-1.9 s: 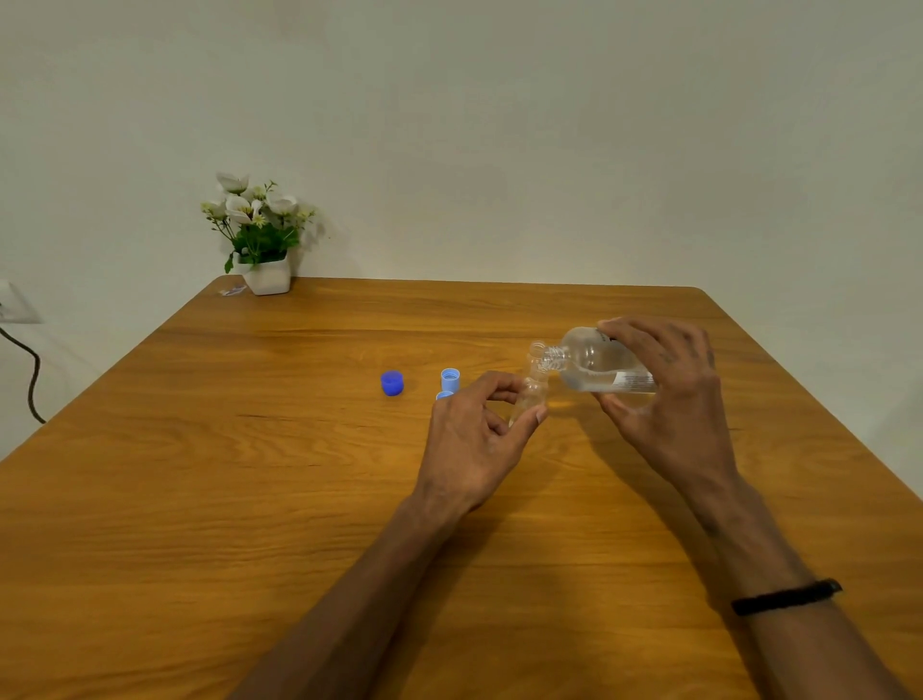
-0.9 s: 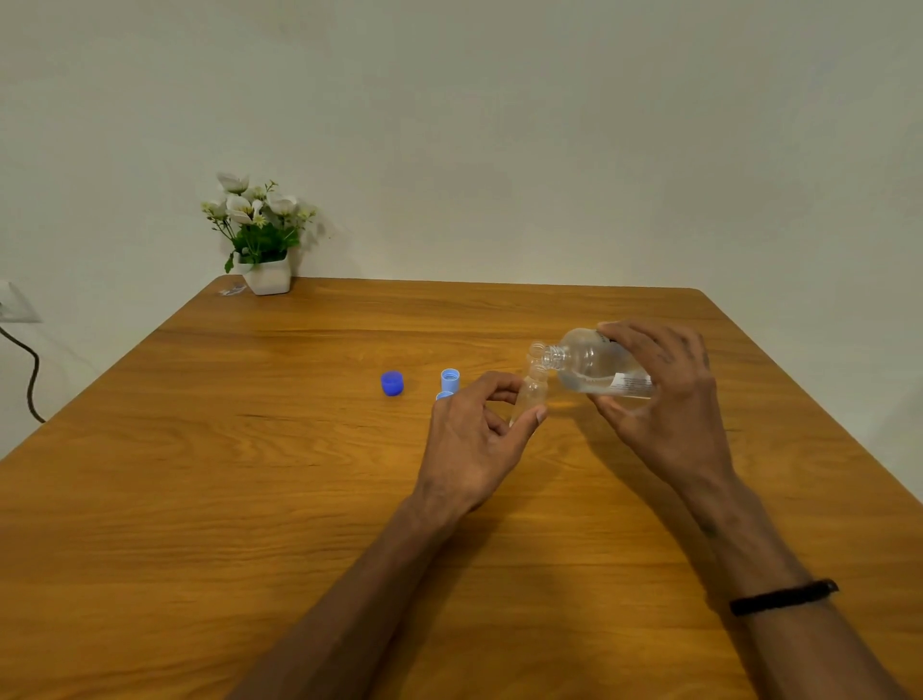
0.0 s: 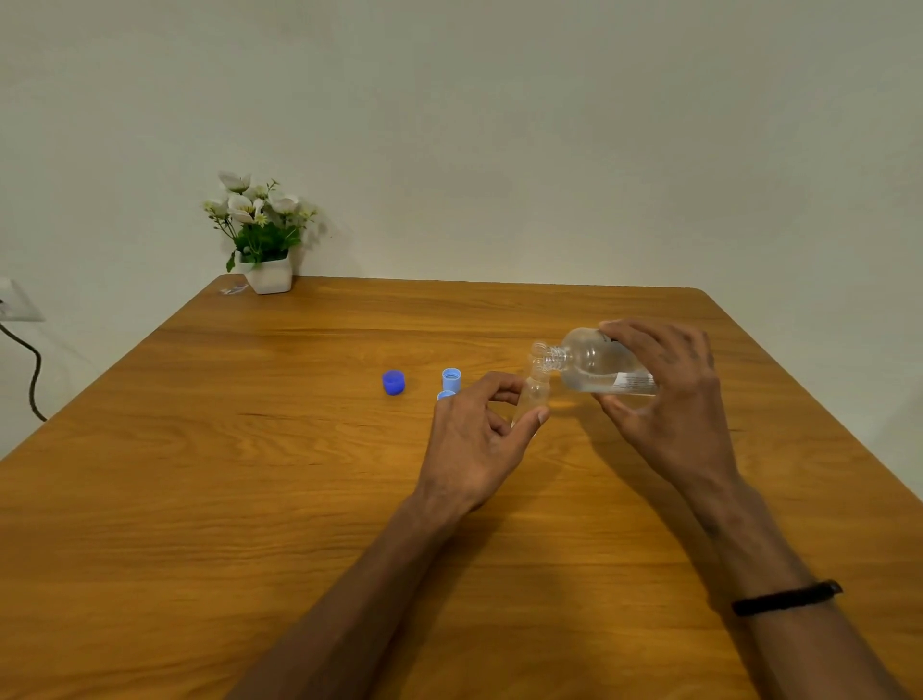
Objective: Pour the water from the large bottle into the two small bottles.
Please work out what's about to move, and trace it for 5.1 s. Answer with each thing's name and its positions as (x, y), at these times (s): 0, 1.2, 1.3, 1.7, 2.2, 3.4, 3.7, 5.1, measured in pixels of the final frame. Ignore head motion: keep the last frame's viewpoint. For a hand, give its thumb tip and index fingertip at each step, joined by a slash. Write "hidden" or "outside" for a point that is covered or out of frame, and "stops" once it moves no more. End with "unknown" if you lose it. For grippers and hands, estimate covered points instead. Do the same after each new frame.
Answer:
large clear plastic bottle: (613, 361) (612, 362) (611, 361) (612, 362) (605, 365) (599, 376) (598, 375) (628, 341)
small clear bottle: (531, 398) (531, 397) (531, 397) (532, 398) (531, 386) (419, 377) (407, 381) (402, 387)
left hand: (543, 401)/(523, 375) (542, 401)/(523, 376) (542, 401)/(523, 376) (543, 401)/(524, 375) (541, 396)/(522, 369) (434, 370)/(415, 365) (418, 378)/(401, 366) (549, 369)/(525, 354)
right hand: (598, 400)/(610, 324) (595, 400)/(608, 326) (597, 399)/(608, 325) (597, 399)/(608, 325) (578, 402)/(607, 328) (573, 383)/(617, 334) (574, 384)/(617, 334) (593, 357)/(652, 312)

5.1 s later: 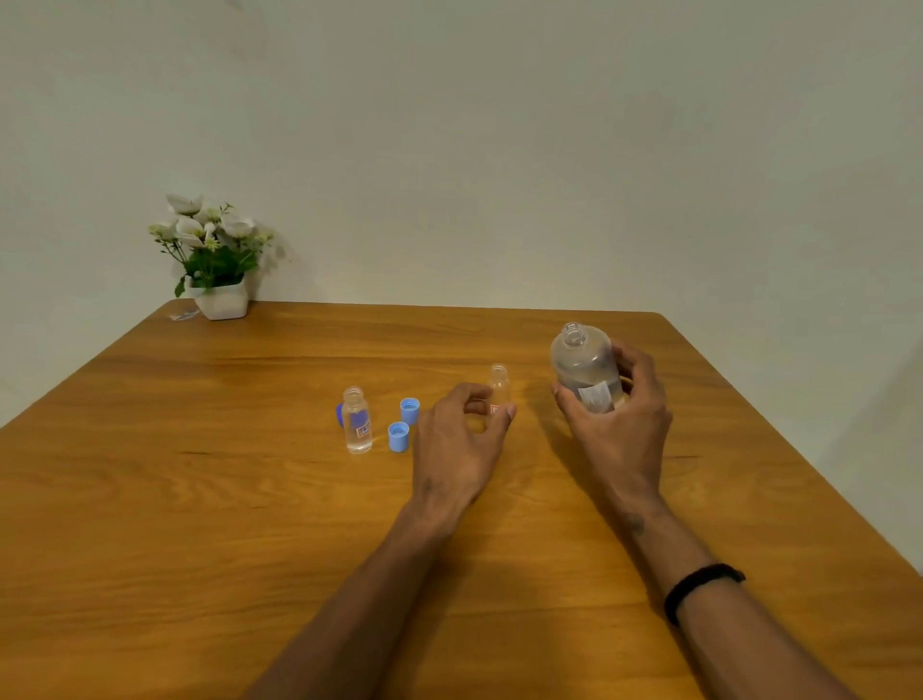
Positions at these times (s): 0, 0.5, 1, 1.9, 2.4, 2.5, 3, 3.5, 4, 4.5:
large clear plastic bottle: (587, 369) (570, 364) (565, 367) stops
right hand: (553, 386)/(609, 340) (546, 390)/(581, 333) (544, 397)/(570, 337) stops

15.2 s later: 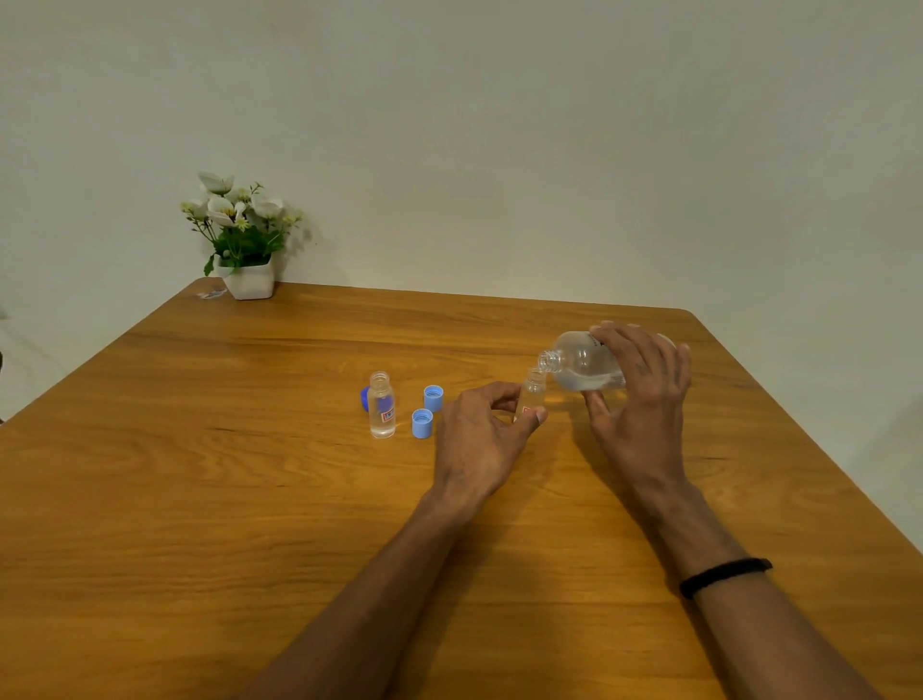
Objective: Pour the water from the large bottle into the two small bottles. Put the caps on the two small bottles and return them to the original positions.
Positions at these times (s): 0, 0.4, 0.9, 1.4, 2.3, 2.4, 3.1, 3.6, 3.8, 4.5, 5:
small clear bottle: (531, 397) (530, 397) (530, 397) (531, 388) (518, 391) (517, 392) (517, 400) stops
light blue cap: (423, 423) (423, 423) (423, 423) (423, 423) (423, 423) (423, 423) (423, 423) (423, 423) (423, 423) (421, 423) (438, 392)
left hand: (544, 404)/(530, 387) (543, 403)/(530, 385) (544, 403)/(529, 384) (543, 393)/(524, 371) (528, 394)/(509, 374) (527, 397)/(508, 375) (528, 405)/(505, 378) (504, 451)/(474, 412) (476, 475)/(452, 441) (387, 447)/(349, 418) (399, 416)/(366, 387)
right hand: (589, 393)/(601, 329) (590, 393)/(602, 329) (588, 394)/(602, 329) (570, 394)/(602, 334) (573, 370)/(613, 333) (571, 370)/(610, 334) (564, 376)/(609, 329) (655, 349)/(673, 335) (644, 359)/(654, 354) (407, 428)/(430, 384) (420, 401)/(435, 379)

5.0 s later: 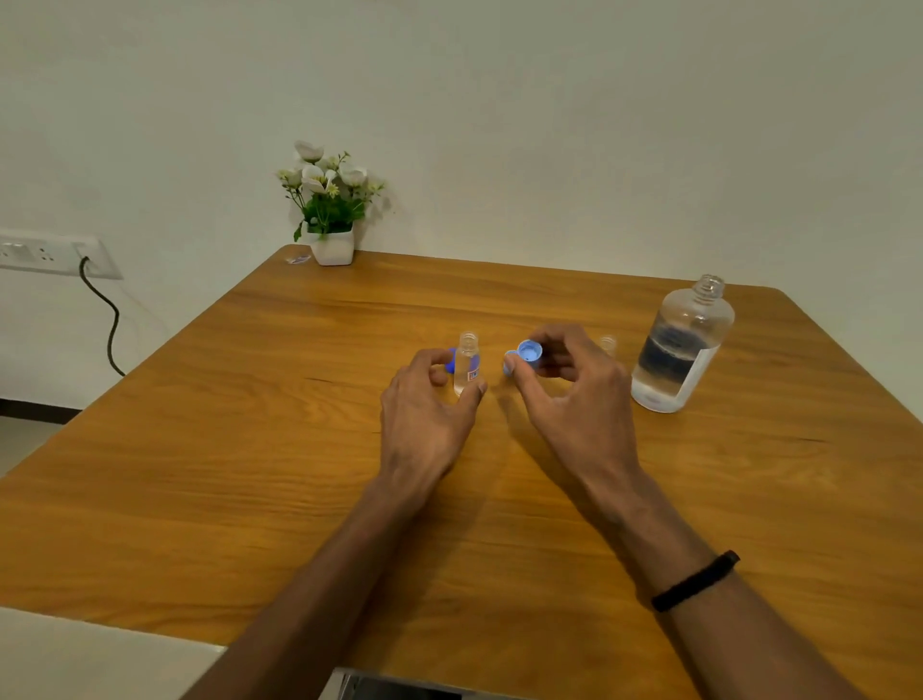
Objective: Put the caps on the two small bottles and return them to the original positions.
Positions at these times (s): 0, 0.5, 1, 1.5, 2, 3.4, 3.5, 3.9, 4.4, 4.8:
small clear bottle: (467, 365) (474, 367) (496, 373) (506, 382) (508, 380) stops
left hand: (486, 375)/(454, 347) (486, 373)/(469, 352) (507, 379)/(484, 355) (515, 393)/(497, 364) (515, 390)/(499, 360) stops
right hand: (510, 360)/(527, 339) (520, 351)/(547, 331) (528, 347)/(527, 313) (521, 352)/(537, 321) (516, 355)/(526, 318) (513, 350)/(538, 299) (523, 342)/(542, 289) (520, 350)/(547, 296) (537, 340)/(551, 303) (525, 349)/(545, 299)

